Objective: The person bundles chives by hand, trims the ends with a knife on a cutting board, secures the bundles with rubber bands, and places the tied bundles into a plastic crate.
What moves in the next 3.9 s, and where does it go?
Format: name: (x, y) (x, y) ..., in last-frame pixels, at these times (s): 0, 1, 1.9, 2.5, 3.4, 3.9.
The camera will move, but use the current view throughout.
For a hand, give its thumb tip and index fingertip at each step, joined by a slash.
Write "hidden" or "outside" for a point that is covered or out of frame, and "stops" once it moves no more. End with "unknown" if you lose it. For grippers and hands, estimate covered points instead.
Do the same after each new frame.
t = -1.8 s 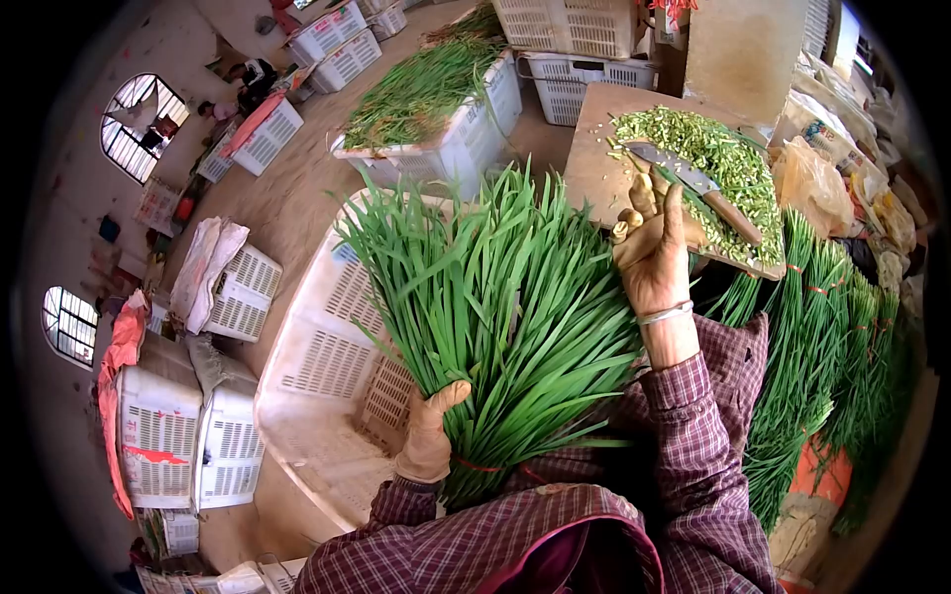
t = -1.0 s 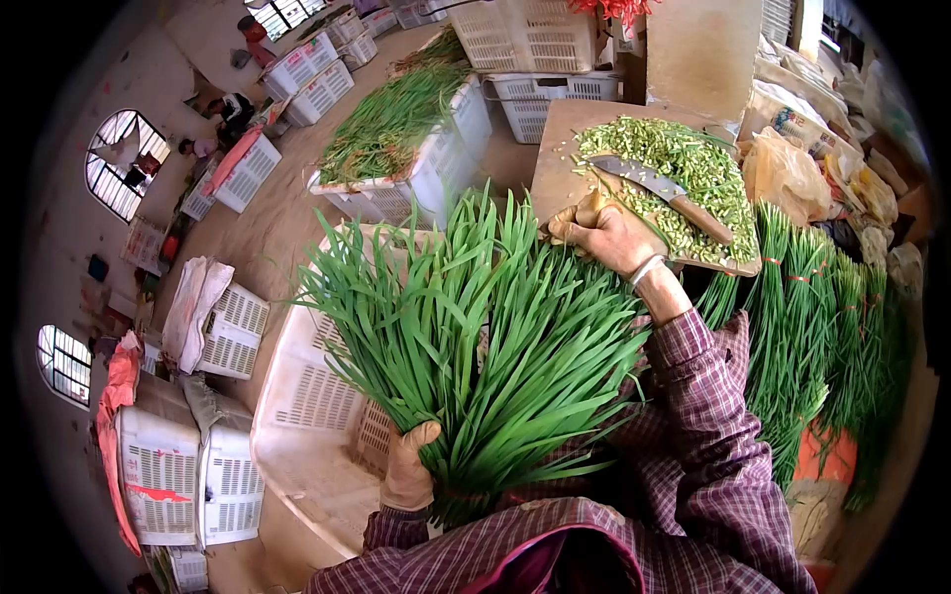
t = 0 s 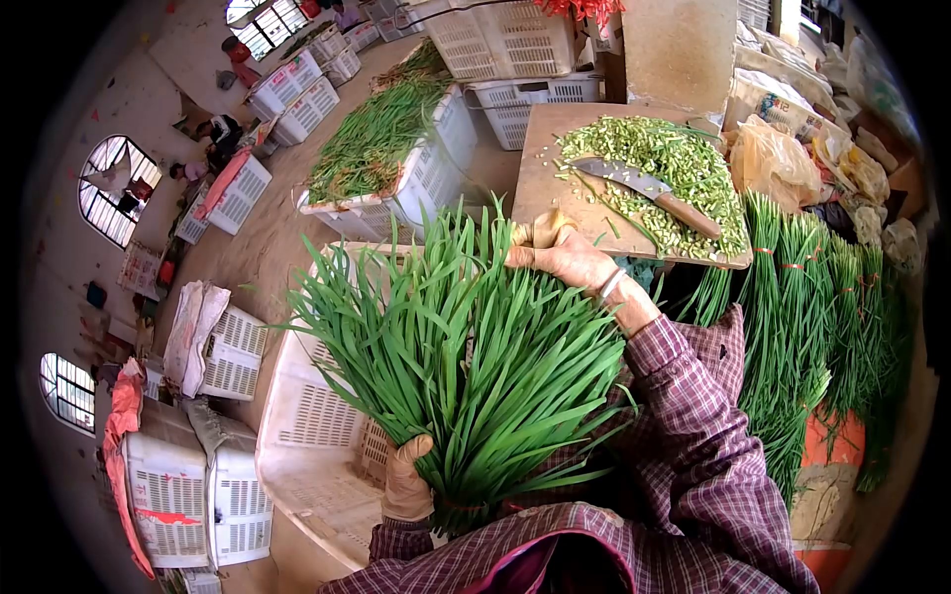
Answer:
chive bundle tied with a red band: (461, 374) (467, 372) (462, 373) (481, 367) (389, 335) (447, 312)
left hand: (433, 436)/(425, 407) (431, 431)/(430, 408) (444, 426)/(441, 407) (456, 426)/(463, 412) (354, 367)/(372, 339) (430, 369)/(430, 330)
right hand: (501, 264)/(514, 260) (565, 196)/(572, 207) (505, 281)/(506, 279) (470, 275)/(478, 266) (553, 423)/(561, 405) (471, 316)/(487, 286)

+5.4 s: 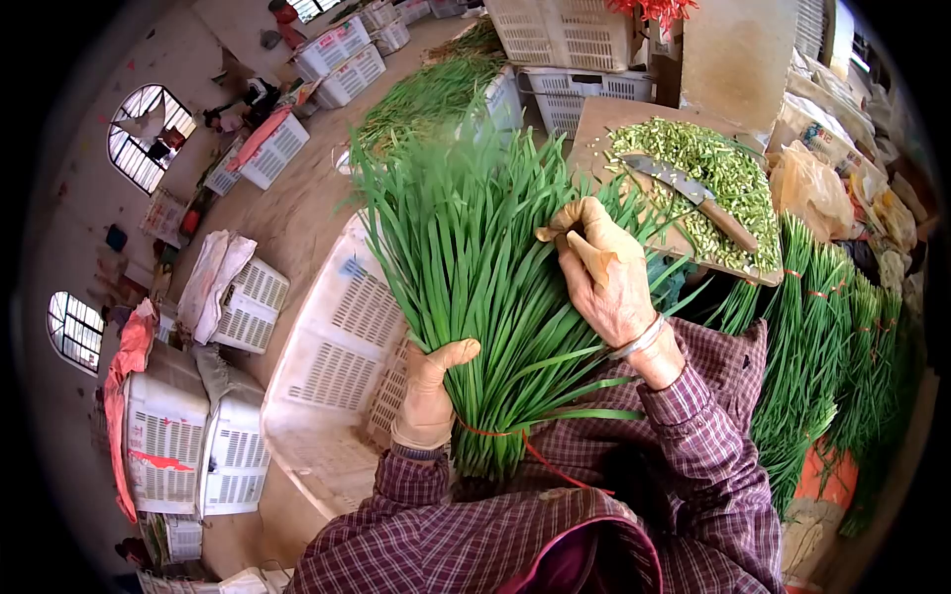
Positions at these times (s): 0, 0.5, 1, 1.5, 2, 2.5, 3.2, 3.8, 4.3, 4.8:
chive bundle tied with a red band: (483, 297) (486, 303) (486, 303) (487, 305) (497, 305) (514, 305) (537, 283) (509, 286) (489, 289) (489, 282)
left hand: (466, 346)/(458, 308) (464, 356)/(453, 313) (474, 358)/(461, 312) (474, 360)/(466, 315) (474, 357)/(468, 321) (484, 365)/(481, 335) (493, 374)/(481, 347) (472, 323)/(478, 298) (487, 328)/(469, 299) (467, 320)/(460, 295)
right hand: (562, 248)/(557, 243) (539, 263)/(543, 260) (544, 279)/(554, 282) (528, 293)/(540, 286) (539, 290)/(546, 292) (661, 131)/(645, 148) (699, 71)/(691, 64) (546, 296)/(532, 281) (520, 293)/(522, 275) (574, 265)/(577, 249)

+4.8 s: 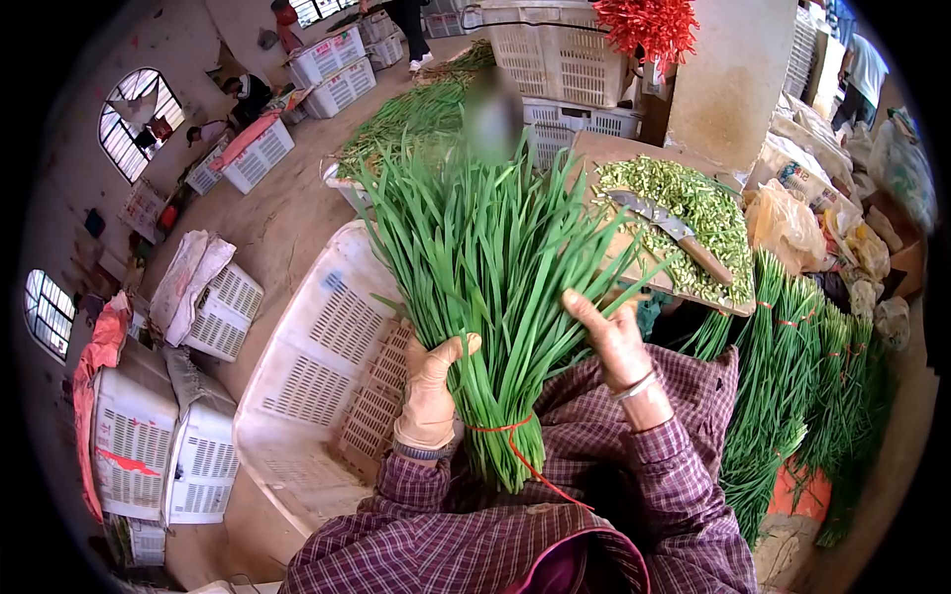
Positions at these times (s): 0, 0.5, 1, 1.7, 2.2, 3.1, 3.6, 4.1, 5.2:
chive bundle tied with a red band: (490, 304) (475, 311) (477, 324) (479, 324) (484, 327) (497, 326) (412, 321) (423, 304) (443, 290)
left hand: (469, 340)/(460, 316) (465, 359)/(450, 321) (457, 372)/(450, 343) (455, 378)/(453, 337) (461, 380)/(462, 343) (455, 378)/(462, 339) (386, 346)/(406, 326) (436, 330)/(407, 307) (429, 324)/(435, 314)
right hand: (571, 292)/(572, 278) (517, 311)/(518, 294) (549, 293)/(556, 286) (549, 301)/(552, 287) (544, 325)/(549, 317) (572, 227)/(578, 219) (794, 187)/(794, 177) (531, 396)/(518, 382) (469, 373)/(492, 321)

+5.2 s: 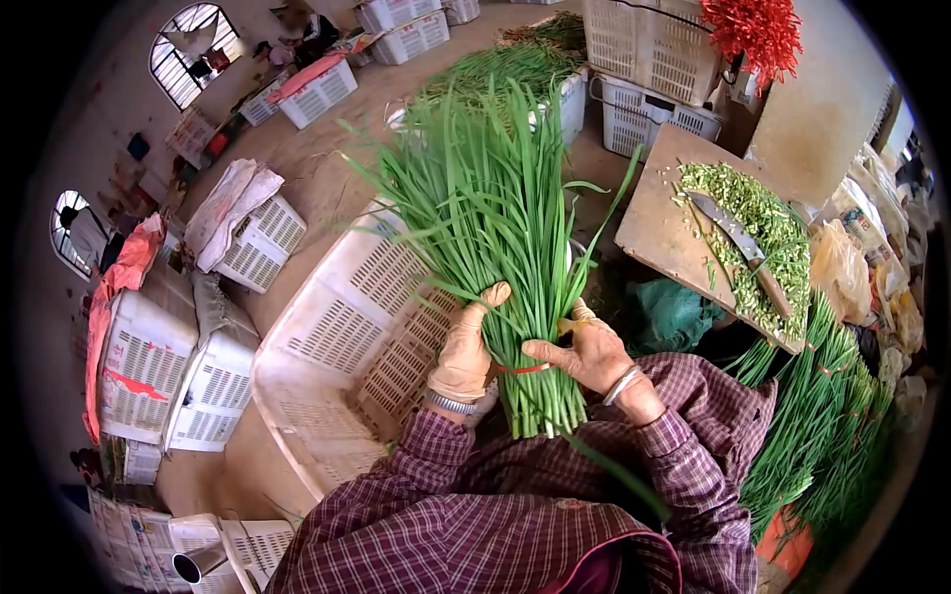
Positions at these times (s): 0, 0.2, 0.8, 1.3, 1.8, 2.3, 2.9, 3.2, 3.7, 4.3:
chive bundle tied with a red band: (513, 260) (506, 283) (540, 306) (555, 309) (544, 329) (547, 336) (540, 332) (544, 337) (550, 339) (551, 334)
left hand: (491, 294)/(498, 284) (485, 307)/(493, 295) (530, 331)/(533, 313) (547, 342)/(547, 313) (517, 346)/(518, 329) (532, 351)/(529, 335) (513, 352)/(518, 336) (525, 359)/(521, 343) (540, 368)/(536, 350) (541, 369)/(538, 350)
right hand: (527, 355)/(557, 304) (594, 309)/(601, 295) (591, 297)/(595, 300) (590, 312)/(603, 282) (701, 310)/(706, 297) (558, 379)/(578, 382) (577, 409)/(568, 415) (675, 356)/(668, 339) (589, 344)/(594, 338) (567, 362)/(578, 347)

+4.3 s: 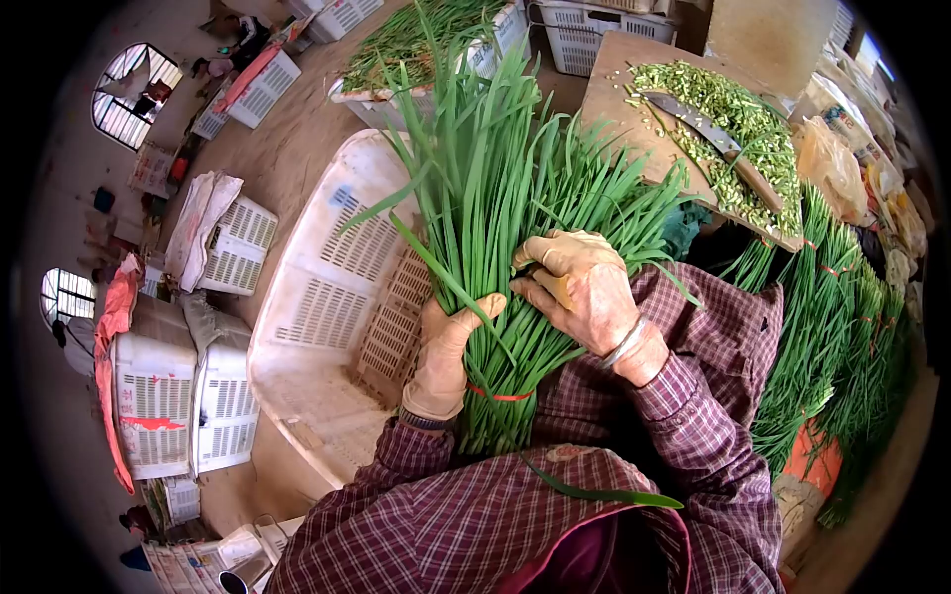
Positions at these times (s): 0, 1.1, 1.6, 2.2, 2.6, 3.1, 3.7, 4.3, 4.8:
chive bundle tied with a red band: (502, 260) (505, 260) (503, 264) (510, 265) (498, 261) (499, 260) (503, 257) (508, 252) (535, 255)
left hand: (497, 300)/(493, 280) (497, 299)/(488, 280) (499, 301)/(491, 275) (501, 298)/(494, 280) (486, 299)/(479, 275) (481, 308)/(481, 280) (483, 312)/(480, 280) (475, 277)/(480, 257) (500, 190)/(543, 186)
right hand: (524, 287)/(531, 268) (600, 185)/(613, 165) (532, 301)/(533, 281) (523, 305)/(539, 300) (551, 243)/(561, 234) (553, 223)/(562, 208) (552, 219)/(566, 219) (689, 136)/(674, 136) (580, 319)/(546, 245)

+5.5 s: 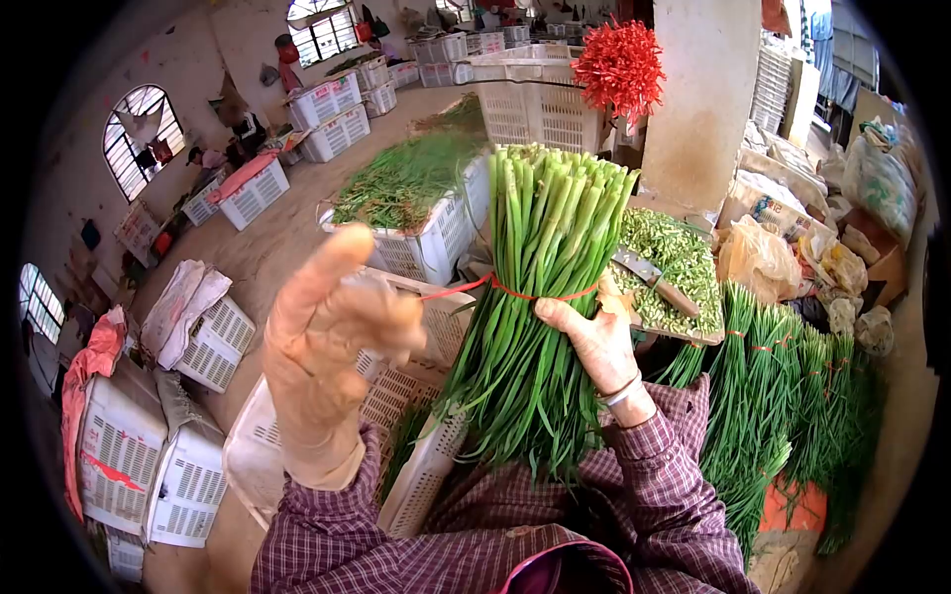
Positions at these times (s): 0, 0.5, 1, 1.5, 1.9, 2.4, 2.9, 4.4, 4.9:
chive bundle tied with a red band: (538, 312) (547, 326) (524, 326) (530, 336) (541, 340) (549, 342) (534, 330) (465, 345) (443, 328)
left hand: (384, 392)/(382, 247) (562, 370)/(541, 292) (535, 359)/(506, 286) (537, 371)/(510, 300) (545, 372)/(515, 300) (550, 376)/(521, 300) (536, 360)/(517, 291) (438, 356)/(469, 362) (425, 343)/(442, 339)
right hand: (534, 307)/(563, 256) (551, 312)/(562, 267) (569, 230)/(585, 177) (627, 168)/(633, 174) (578, 224)/(597, 230) (619, 235)/(629, 246) (782, 165)/(791, 158) (470, 400)/(467, 387) (492, 360)/(507, 358)

